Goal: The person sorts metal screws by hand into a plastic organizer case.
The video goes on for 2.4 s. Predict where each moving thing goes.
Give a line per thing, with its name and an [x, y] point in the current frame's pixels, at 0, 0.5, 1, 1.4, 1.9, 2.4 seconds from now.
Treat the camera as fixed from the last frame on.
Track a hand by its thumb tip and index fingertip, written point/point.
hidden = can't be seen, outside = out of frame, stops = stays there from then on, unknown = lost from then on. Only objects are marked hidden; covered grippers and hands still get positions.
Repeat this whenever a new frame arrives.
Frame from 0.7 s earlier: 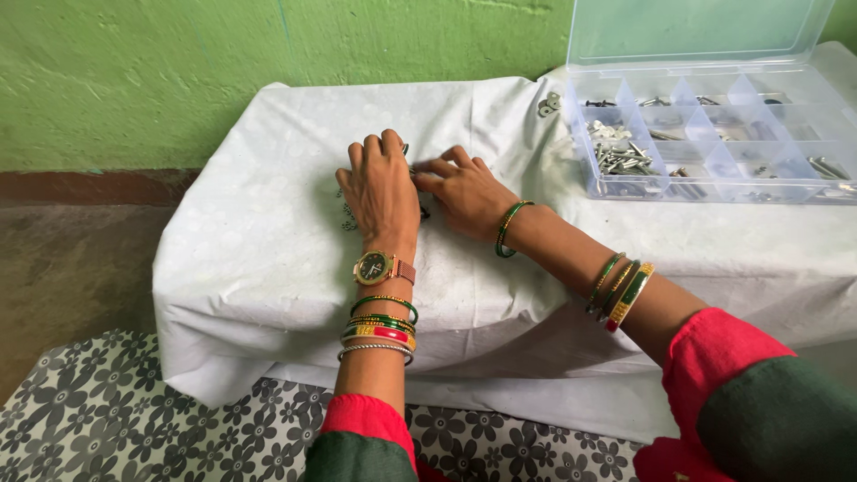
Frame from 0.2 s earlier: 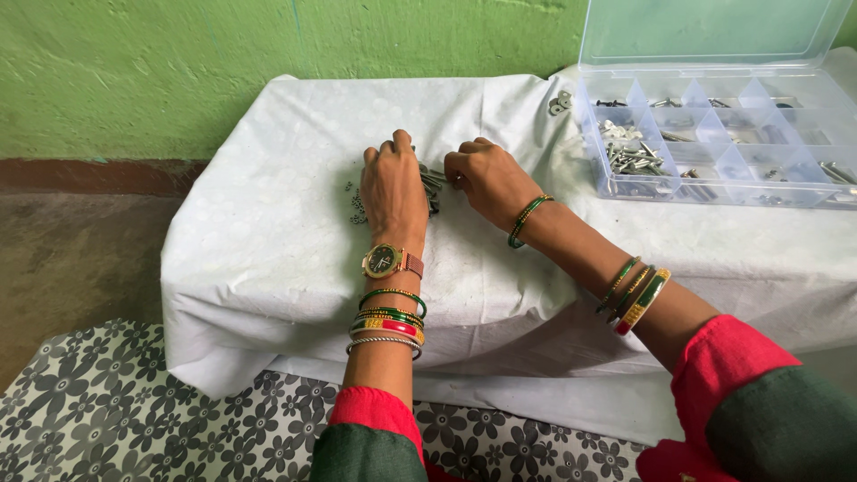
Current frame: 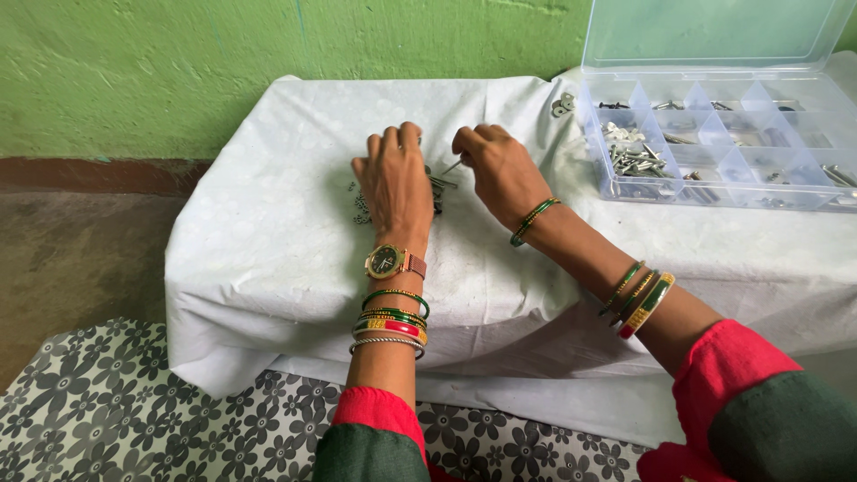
long silver metal screw: [453, 166] [466, 131] [466, 124] [469, 130] [470, 124] [617, 111]
left hand: [411, 150]/[413, 135] [441, 158]/[452, 145] [450, 156]/[446, 141] [447, 150]/[444, 134] [448, 153]/[444, 134] [417, 148]/[422, 124]
right hand: [465, 160]/[461, 154] [471, 135]/[468, 111] [470, 129]/[472, 122] [474, 138]/[482, 133] [475, 132]/[482, 125] [624, 112]/[620, 106]

